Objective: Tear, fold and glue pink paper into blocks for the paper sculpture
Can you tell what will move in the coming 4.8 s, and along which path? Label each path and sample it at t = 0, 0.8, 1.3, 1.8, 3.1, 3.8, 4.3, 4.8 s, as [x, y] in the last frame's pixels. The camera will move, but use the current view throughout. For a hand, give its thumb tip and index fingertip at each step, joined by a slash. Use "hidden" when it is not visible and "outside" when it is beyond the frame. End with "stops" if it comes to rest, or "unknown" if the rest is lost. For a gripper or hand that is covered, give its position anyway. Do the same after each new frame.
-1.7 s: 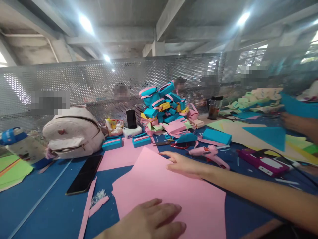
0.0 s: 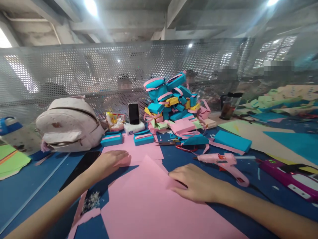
pink paper sheet: [159, 212] [159, 215] [160, 217] [168, 222] [177, 235] [181, 224] [184, 219] [179, 217]
left hand: [121, 161]/[129, 155] [127, 161]/[132, 155] [130, 165]/[133, 157] [108, 189]/[123, 175] outside/[117, 208] [92, 219]/[109, 205] [89, 205]/[93, 207] [96, 190]/[92, 195]
right hand: [172, 187]/[178, 187] [170, 192]/[175, 190] [171, 192]/[173, 191] [171, 183]/[170, 183] [167, 185]/[161, 175] [173, 176]/[168, 165] [175, 171]/[169, 163] [170, 161]/[168, 164]

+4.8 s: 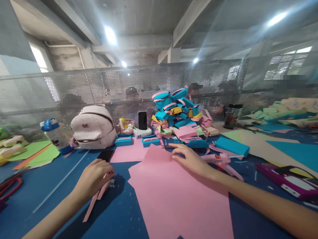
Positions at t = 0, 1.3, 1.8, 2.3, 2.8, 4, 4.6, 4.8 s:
pink paper sheet: [180, 198] [161, 187] [160, 188] [161, 191] stops
left hand: [116, 172]/[112, 176] [142, 180]/[149, 178] [148, 185]/[159, 176] [139, 192]/[157, 184] [141, 192]/[157, 185] stops
right hand: [173, 155]/[172, 158] [174, 191]/[169, 180] [167, 185]/[158, 169] [168, 189]/[160, 172] stops

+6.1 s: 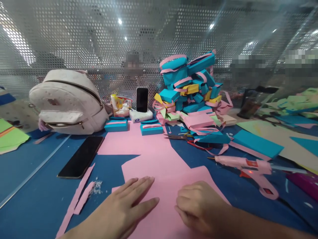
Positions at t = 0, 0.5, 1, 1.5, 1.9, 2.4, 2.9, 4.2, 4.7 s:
left hand: [131, 206]/[159, 199] [131, 208]/[159, 200] [132, 209]/[160, 201] [132, 207]/[160, 202] [132, 207]/[160, 202] [132, 208]/[160, 201] [137, 208]/[161, 202] [154, 234]/[171, 227] [149, 228]/[167, 222]

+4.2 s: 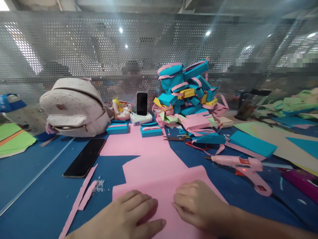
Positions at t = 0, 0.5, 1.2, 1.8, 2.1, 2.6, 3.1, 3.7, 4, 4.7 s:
pink paper sheet: [166, 202] [167, 204] [168, 204] [168, 205] [168, 205] [168, 205] [169, 207] [172, 206] [172, 206] [173, 204]
left hand: [153, 225]/[169, 220] [148, 221]/[165, 216] [140, 212]/[161, 207] [138, 211]/[163, 210] [139, 212]/[164, 210] [146, 220]/[170, 221] [149, 221]/[176, 229] [155, 219]/[182, 228] [160, 215]/[187, 222] [160, 217]/[195, 219]
right hand: [176, 202]/[184, 211] [177, 203]/[186, 212] [176, 203]/[186, 212] [177, 204]/[186, 212] [178, 206]/[187, 212] [177, 205]/[187, 212] [183, 206]/[188, 211] [209, 195]/[210, 210] [209, 197]/[211, 211] [213, 200]/[201, 202]

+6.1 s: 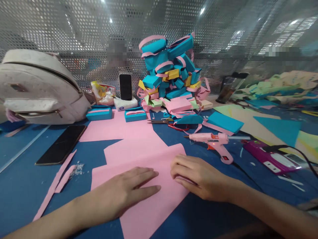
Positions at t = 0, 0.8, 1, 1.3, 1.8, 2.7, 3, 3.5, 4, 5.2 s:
pink paper sheet: [147, 178] [143, 173] [142, 174] [141, 174] [139, 180] [138, 180] [140, 177] [142, 174] [144, 170] [141, 177]
left hand: [139, 191]/[163, 187] [137, 199]/[160, 197] [135, 199]/[160, 201] [135, 200]/[159, 201] [137, 201]/[160, 201] [136, 201]/[159, 199] [133, 199]/[160, 202] [133, 202]/[160, 204] [134, 201]/[162, 205] [136, 201]/[161, 202]
right hand: [178, 179]/[174, 181] [147, 159]/[150, 163] [141, 157]/[143, 161] [130, 156]/[132, 161] [103, 165]/[106, 172] unknown

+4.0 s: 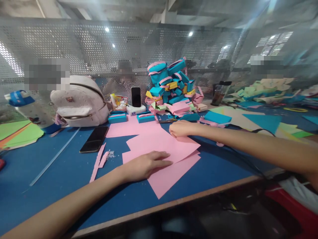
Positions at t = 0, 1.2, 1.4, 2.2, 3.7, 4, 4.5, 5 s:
pink paper sheet: [160, 150] [158, 156] [159, 156] [159, 151] [161, 140] [160, 146] [173, 144] [179, 146]
left hand: [157, 165]/[176, 163] [158, 165]/[175, 163] [159, 164]/[174, 162] [147, 160]/[150, 162] [147, 130]/[156, 144] [140, 122]/[143, 121] [154, 138]/[169, 114] [151, 141]/[159, 135]
right hand: [172, 135]/[175, 136] [189, 142]/[182, 135] [189, 143]/[183, 135] [174, 155]/[171, 155] [172, 131]/[168, 129] [170, 138]/[167, 133] [171, 141]/[167, 131] [174, 133]/[176, 132]

